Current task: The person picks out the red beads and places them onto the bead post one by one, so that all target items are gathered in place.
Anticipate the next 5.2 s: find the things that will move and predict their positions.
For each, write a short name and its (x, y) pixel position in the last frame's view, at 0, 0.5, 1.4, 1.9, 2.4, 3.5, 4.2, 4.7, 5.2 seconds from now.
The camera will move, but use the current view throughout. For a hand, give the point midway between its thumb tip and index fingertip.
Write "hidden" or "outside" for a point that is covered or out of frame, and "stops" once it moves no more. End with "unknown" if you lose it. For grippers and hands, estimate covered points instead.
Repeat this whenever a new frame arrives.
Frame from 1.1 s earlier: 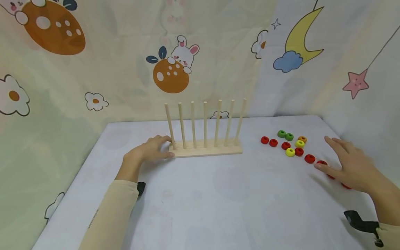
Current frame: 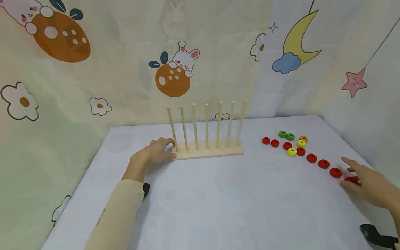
red wooden bead: (351, 181) (350, 180) (337, 167) (314, 159) (300, 154) (274, 143) (260, 136) (247, 129) (238, 123)
right hand: (346, 173) (351, 179) (333, 169) (312, 161) (298, 156) (273, 147) (258, 140) (246, 133) (238, 123)

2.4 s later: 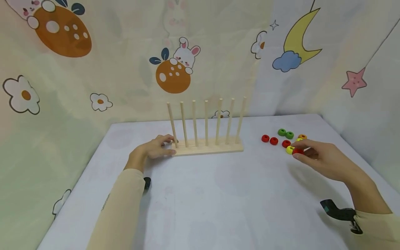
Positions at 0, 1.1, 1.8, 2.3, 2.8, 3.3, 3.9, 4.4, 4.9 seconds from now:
red wooden bead: (298, 151) (273, 141) (259, 134) (247, 127) (239, 122) (226, 118) (215, 115) (205, 116) (197, 113)
right hand: (296, 154) (272, 145) (257, 137) (245, 130) (237, 120) (225, 119) (213, 117) (203, 117) (194, 114)

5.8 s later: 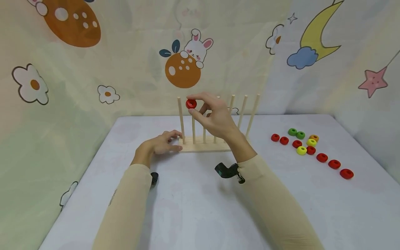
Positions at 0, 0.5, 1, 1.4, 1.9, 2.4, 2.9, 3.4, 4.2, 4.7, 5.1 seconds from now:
red wooden bead: (191, 104) (184, 98) (180, 97) (180, 97) (184, 143) stops
right hand: (190, 105) (182, 99) (178, 96) (177, 96) (180, 96) (189, 102) (205, 112) (223, 117) (249, 127) (262, 133) (284, 132)

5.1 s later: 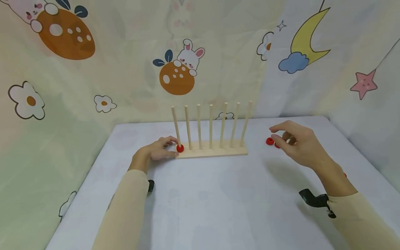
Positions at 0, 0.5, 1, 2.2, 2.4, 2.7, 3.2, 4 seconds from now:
right hand: (275, 137) (300, 134) (310, 143) (336, 155) (339, 155) (338, 156) (335, 157) (340, 162)

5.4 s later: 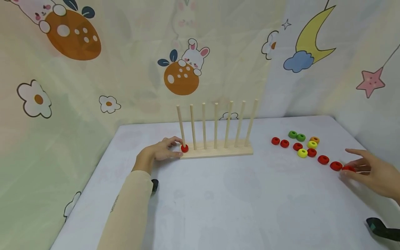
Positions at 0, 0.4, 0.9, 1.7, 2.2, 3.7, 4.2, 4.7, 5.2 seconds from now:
red wooden bead: (348, 169) (347, 166) (336, 158) (313, 146) (293, 137) (254, 123) (239, 121) (228, 117) (214, 117)
right hand: (349, 164) (345, 164) (331, 159) (313, 150) (292, 140) (254, 126) (238, 124) (227, 120) (212, 120)

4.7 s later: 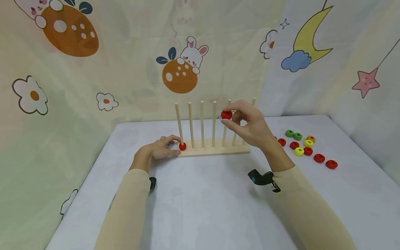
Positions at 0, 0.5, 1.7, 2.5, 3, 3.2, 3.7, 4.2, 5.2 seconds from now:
red wooden bead: (226, 115) (213, 116) (185, 107) (178, 102) (179, 122) (182, 143) stops
right hand: (225, 118) (210, 118) (184, 108) (175, 103) (173, 105) (173, 108) (179, 109) (191, 114) (215, 129)

